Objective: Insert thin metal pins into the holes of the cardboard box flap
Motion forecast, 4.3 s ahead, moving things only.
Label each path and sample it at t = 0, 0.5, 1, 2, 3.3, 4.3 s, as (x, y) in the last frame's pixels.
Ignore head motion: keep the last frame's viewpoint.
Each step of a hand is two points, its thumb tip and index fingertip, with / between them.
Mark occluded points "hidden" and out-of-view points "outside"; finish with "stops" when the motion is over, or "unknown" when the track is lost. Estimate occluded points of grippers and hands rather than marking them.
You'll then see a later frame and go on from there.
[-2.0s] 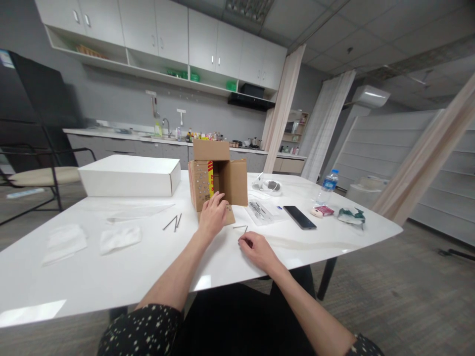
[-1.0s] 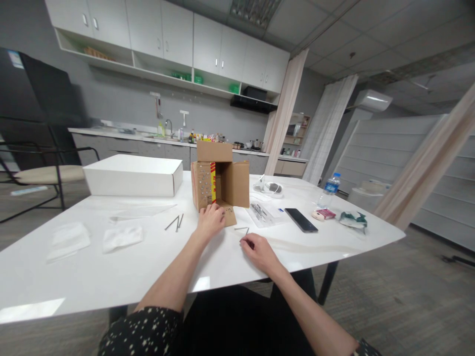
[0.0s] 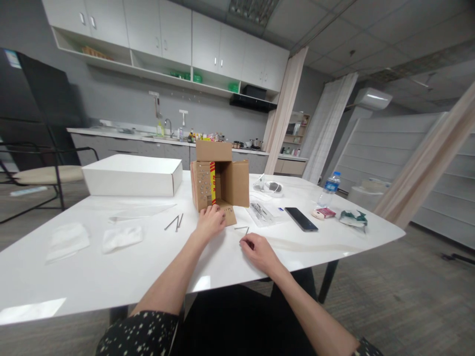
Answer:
left hand: (223, 219)/(224, 218) (223, 218)/(223, 218) (215, 214)/(217, 213) (220, 212)/(217, 214) (221, 210)/(217, 215) (233, 222)/(230, 225)

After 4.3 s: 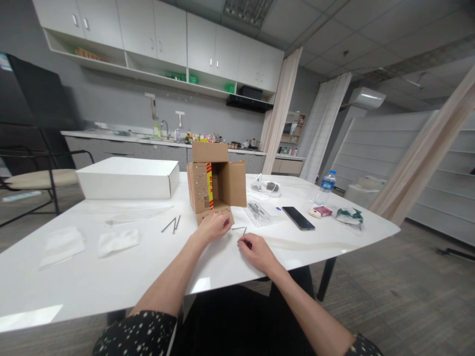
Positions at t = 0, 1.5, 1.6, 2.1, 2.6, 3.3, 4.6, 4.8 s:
left hand: (230, 223)/(227, 226) (232, 230)/(228, 232) (231, 228)/(228, 230) (216, 213)/(216, 212) (204, 209)/(205, 205) (208, 211)/(209, 210) (213, 212)/(214, 210) (213, 212)/(213, 210)

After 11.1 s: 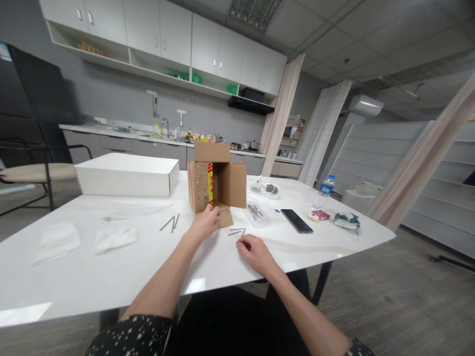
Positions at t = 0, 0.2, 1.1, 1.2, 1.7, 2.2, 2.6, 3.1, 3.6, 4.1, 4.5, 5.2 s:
left hand: (217, 219)/(218, 216) (217, 219)/(218, 215) (212, 214)/(214, 211) (212, 215)/(213, 211) (214, 210)/(215, 209) (226, 221)/(227, 223) (228, 225)/(230, 226) (232, 228)/(233, 229) (232, 232)/(233, 233) (228, 230)/(231, 231) (227, 231)/(230, 231) (228, 237)/(231, 236)

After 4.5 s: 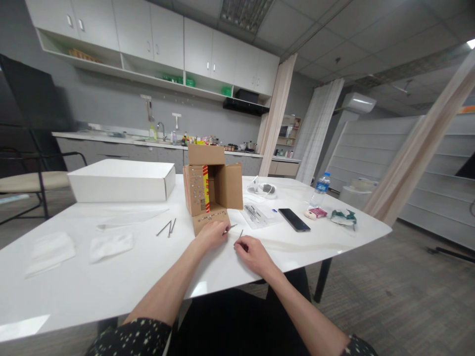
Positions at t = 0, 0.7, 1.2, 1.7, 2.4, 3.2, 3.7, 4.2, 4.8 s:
left hand: (224, 234)/(227, 233) (225, 239)/(228, 238) (225, 237)/(229, 237) (221, 227)/(222, 227) (195, 211)/(196, 209) (182, 222)/(184, 218) (184, 230)/(186, 225) (188, 224)/(188, 217) (185, 219)/(186, 215)

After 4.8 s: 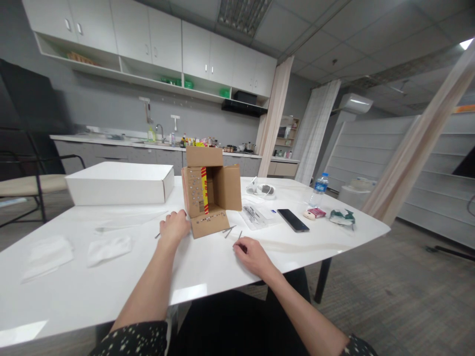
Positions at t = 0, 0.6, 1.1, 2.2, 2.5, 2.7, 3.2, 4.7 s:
thin metal pin: hidden hidden (206, 219) (212, 216) (217, 213) (223, 216) (229, 230) (228, 231)
left hand: (184, 221)/(185, 217) (199, 218)/(200, 218) (199, 221)/(200, 222) (204, 214)/(203, 215) (209, 212)/(209, 213) (216, 218)/(217, 219) (221, 226)/(223, 228) (212, 221)/(214, 222)

